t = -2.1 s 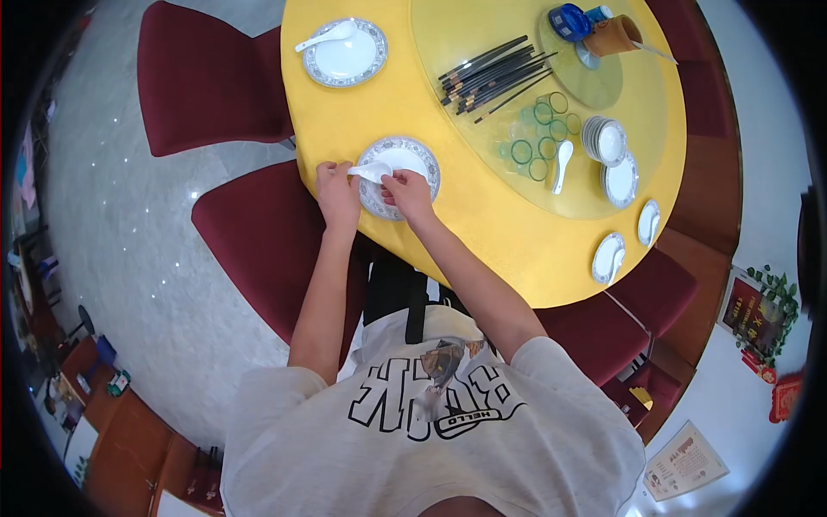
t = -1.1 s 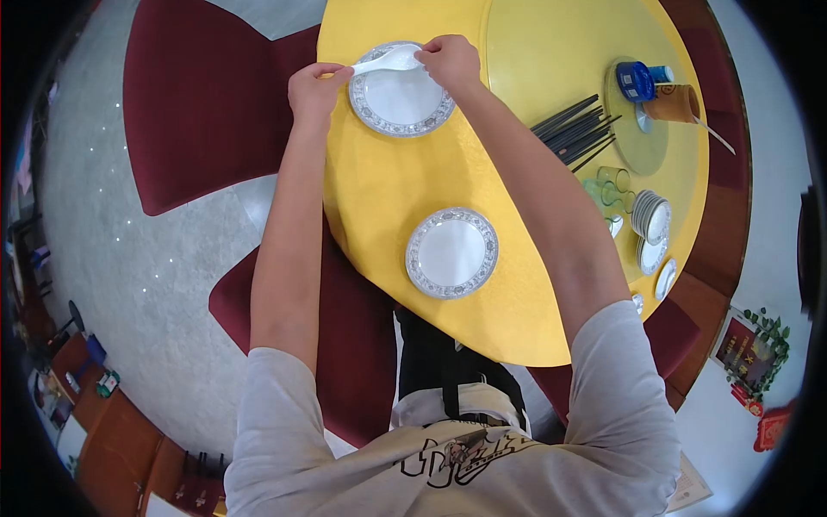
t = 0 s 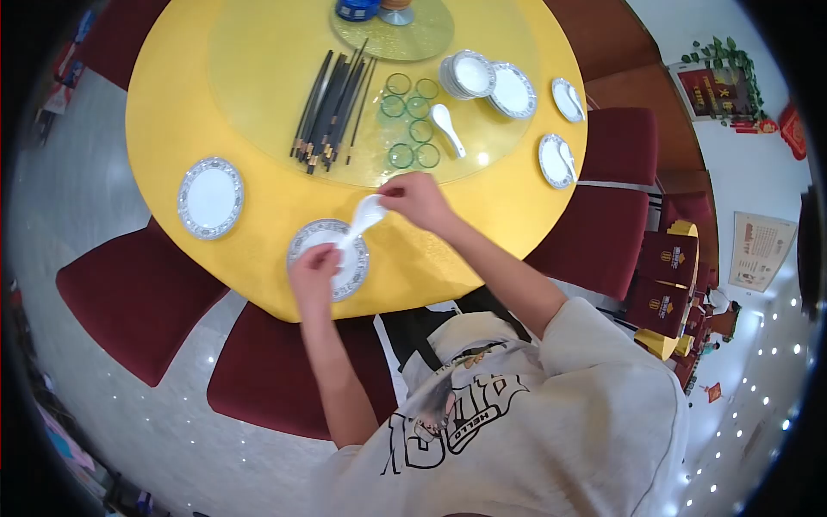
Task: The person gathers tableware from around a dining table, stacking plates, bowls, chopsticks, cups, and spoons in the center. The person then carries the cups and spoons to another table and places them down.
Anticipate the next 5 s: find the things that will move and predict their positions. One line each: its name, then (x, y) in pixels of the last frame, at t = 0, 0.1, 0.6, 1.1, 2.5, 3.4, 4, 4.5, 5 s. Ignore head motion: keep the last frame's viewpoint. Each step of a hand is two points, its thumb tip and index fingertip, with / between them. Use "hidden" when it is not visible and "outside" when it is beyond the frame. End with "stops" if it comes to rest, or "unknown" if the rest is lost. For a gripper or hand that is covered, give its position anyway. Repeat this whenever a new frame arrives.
white ceramic spoon: (364, 218) (421, 212) (452, 129) (446, 131) (445, 124) stops
white ceramic spoon: (364, 220) (421, 214) (456, 129) (450, 131) hidden hidden hidden hidden hidden
white ceramic spoon: (567, 158) (567, 158) (567, 158) (567, 158) (567, 158) (567, 159) (567, 160) (571, 164) (475, 143)
left hand: (335, 253)/(332, 245) (407, 250)/(403, 246) (471, 162)/(464, 163) (463, 154)/(454, 155) (479, 153)/(466, 147) (489, 101)/(455, 95) (566, 154)/(563, 146) (566, 152)/(565, 145) (467, 125)/(461, 121)
right hand: (381, 202)/(382, 196) (432, 192)/(431, 186) (455, 114)/(451, 110) (448, 111)/(447, 110) (502, 87)/(500, 79) (504, 55)/(501, 43) (577, 184)/(577, 181) (578, 184)/(575, 184) (502, 163)/(496, 159)

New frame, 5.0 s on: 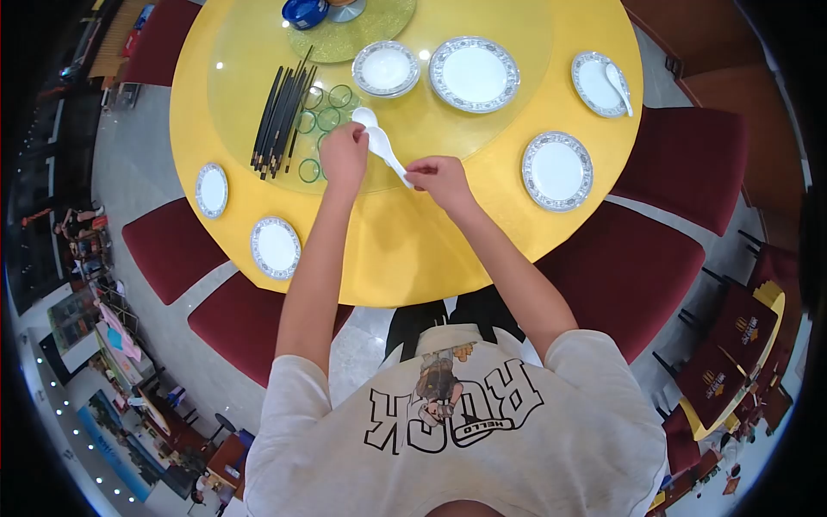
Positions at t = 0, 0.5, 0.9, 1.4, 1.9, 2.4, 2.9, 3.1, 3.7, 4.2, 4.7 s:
white ceramic spoon: (386, 153) (372, 136) (370, 134) (370, 131) (368, 129) (368, 127) (368, 127) (368, 127) (368, 127) hidden hidden
white ceramic spoon: (618, 85) (618, 85) (618, 85) (618, 85) (618, 85) (618, 85) (616, 90) (615, 96) (385, 151) (367, 133) (369, 133)
left hand: (365, 135)/(361, 131) (357, 113)/(351, 117) (349, 115)/(350, 118) (359, 186)/(358, 184) (367, 209)/(367, 204) (520, 173)/(518, 169) (608, 79)/(603, 61) (605, 82)/(601, 67) (369, 131)/(369, 124) (353, 113)/(353, 111) (351, 112)/(354, 109)
right hand: (409, 178)/(408, 172) (387, 158)/(388, 153) (384, 159)/(384, 154) (388, 161)/(391, 157) (389, 159)/(393, 157) (584, 158)/(580, 157) (627, 116)/(629, 112) (624, 122)/(623, 120) (403, 187)/(404, 182) (379, 164)/(382, 158) (380, 166)/(383, 162)

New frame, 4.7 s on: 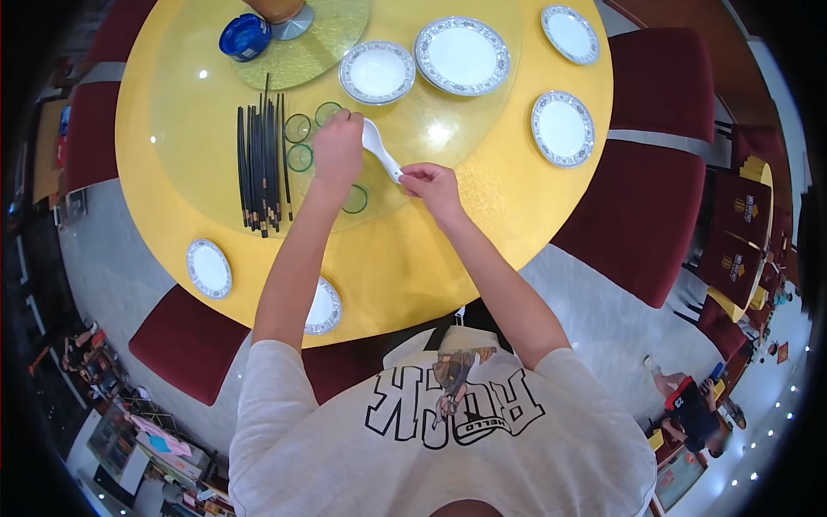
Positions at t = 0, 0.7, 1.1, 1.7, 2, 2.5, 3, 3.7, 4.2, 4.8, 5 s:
white plate with patterned rim: (319, 305) (319, 305) (319, 305) (284, 305) (209, 287) (206, 276) (220, 275) (462, 255) (573, 133) (567, 127) (569, 127)
white plate with patterned rim: (209, 269) (209, 269) (209, 269) (209, 269) (210, 269) (212, 269) (226, 270) (460, 256) (564, 136) hidden hidden
left hand: (351, 130)/(354, 126) (280, 302)/(277, 297) (290, 321)/(280, 318) (273, 327)/(271, 324) (208, 308)/(208, 308) (205, 295)/(207, 298) (220, 296)/(219, 295) (429, 274)/(424, 270) (534, 143)/(528, 141) stops
right hand: (401, 179)/(401, 173) (405, 172)/(408, 167) (392, 245)/(393, 241) (308, 283)/(311, 277) (220, 257)/(224, 252) (214, 246)/(216, 242) (227, 251)/(229, 245) (500, 246)/(497, 236) (600, 142)/(597, 135) (593, 130)/(591, 125) (593, 130)/(591, 125)

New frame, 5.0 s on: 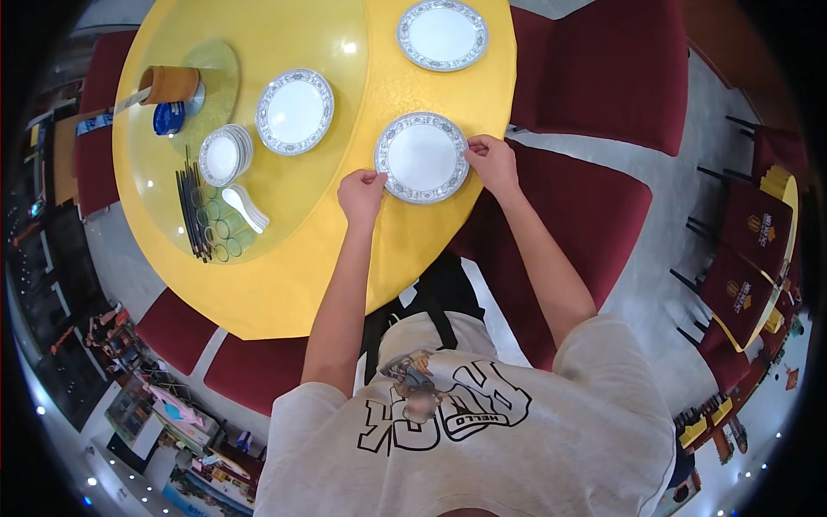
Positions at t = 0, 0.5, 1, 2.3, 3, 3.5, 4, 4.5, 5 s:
white plate with patterned rim: (423, 158) (426, 154) (445, 34) (446, 54) (287, 103) (284, 109) stops
white plate with patterned rim: (423, 160) (426, 155) (445, 36) hidden hidden hidden hidden hidden hidden
white plate with patterned rim: (442, 34) (442, 34) hidden (446, 58) (289, 106) (287, 112) (287, 111) hidden hidden
left hand: (385, 177)/(377, 179) (387, 168)/(384, 164) (405, 41)/(399, 44) (407, 69)/(401, 70) (265, 142)/(265, 144) (268, 146)/(268, 149) (272, 147)/(273, 155) (280, 223)/(296, 230) (272, 347)/(279, 361)
right hand: (466, 153)/(470, 145) (470, 145)/(471, 137) (490, 28)/(487, 25) (490, 45)/(486, 42) (316, 66)/(314, 62) (310, 70)/(306, 68) (309, 71)/(307, 67) (336, 91)/(341, 79) (350, 303)/(350, 295)

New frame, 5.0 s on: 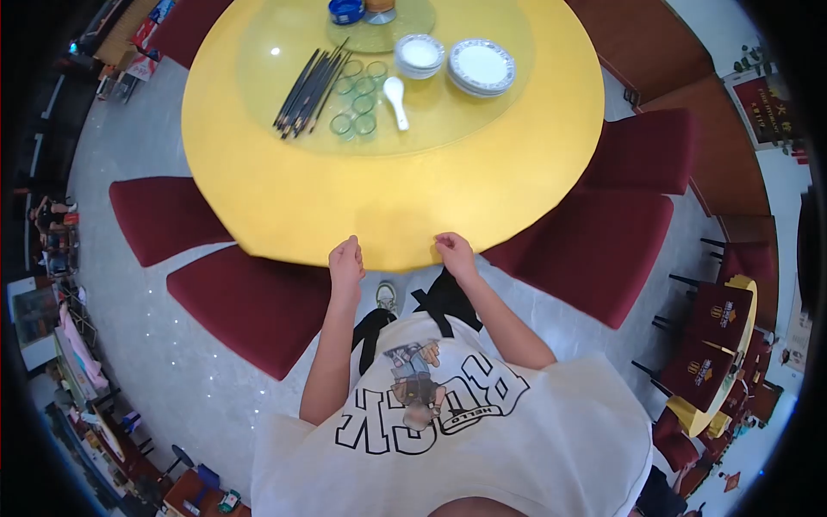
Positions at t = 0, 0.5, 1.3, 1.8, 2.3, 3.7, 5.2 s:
green-rimmed glass cup: (341, 125) (341, 125) (341, 125) (341, 125) (341, 125) (351, 132) (421, 239)
clear glass cup: (341, 105) (341, 105) (341, 105) (341, 105) (341, 105) (347, 111) (408, 217)
green-rimmed glass cup: (364, 125) (364, 125) (364, 125) (364, 125) (364, 125) (369, 135) (442, 232)
green-rimmed glass cup: (363, 105) (363, 105) (363, 105) (363, 105) (363, 105) (368, 112) (432, 209)
left hand: (355, 238)/(355, 258) (259, 336)/(253, 330) (271, 326)/(270, 322) (367, 245)/(364, 233) (335, 201)/(336, 196) (345, 121)/(346, 123) (415, 228)/(413, 225)
right hand: (438, 244)/(438, 239) (407, 269)/(417, 246) (419, 252)/(424, 242) (424, 238)/(427, 241) (416, 166)/(421, 168) (370, 125)/(369, 122) (439, 219)/(437, 217)

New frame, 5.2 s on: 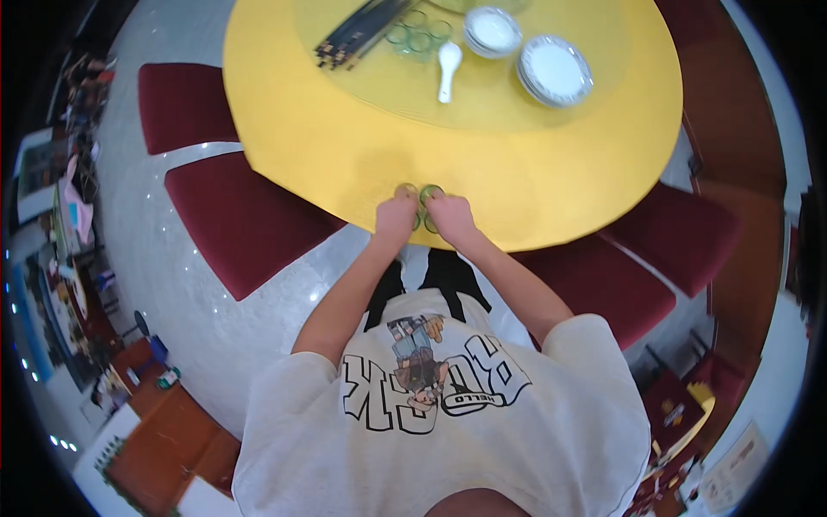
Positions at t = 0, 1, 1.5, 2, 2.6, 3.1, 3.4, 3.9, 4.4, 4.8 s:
green-rimmed glass cup: (410, 220) (380, 266) (305, 429) (289, 483) (298, 502) outside outside outside outside outside
clear glass cup: (406, 194) (362, 253) (295, 424) (278, 481) (294, 499) outside outside outside outside outside
green-rimmed glass cup: (433, 222) (440, 231) (295, 428) (262, 470) (253, 487) (257, 503) (248, 502) outside outside outside
green-rimmed glass cup: (432, 196) (437, 216) (281, 420) (263, 471) (257, 492) (259, 505) (249, 501) outside outside outside
left hand: (408, 207)/(408, 203) (374, 261)/(375, 259) (305, 427)/(301, 421) (283, 480)/(281, 478) (295, 500)/(298, 500) outside outside outside outside outside
right hand: (435, 209)/(434, 205) (436, 227)/(434, 220) (290, 430)/(287, 424) (263, 475)/(266, 469) (257, 492)/(259, 490) (260, 505)/(261, 504) (251, 504)/(251, 502) outside outside outside

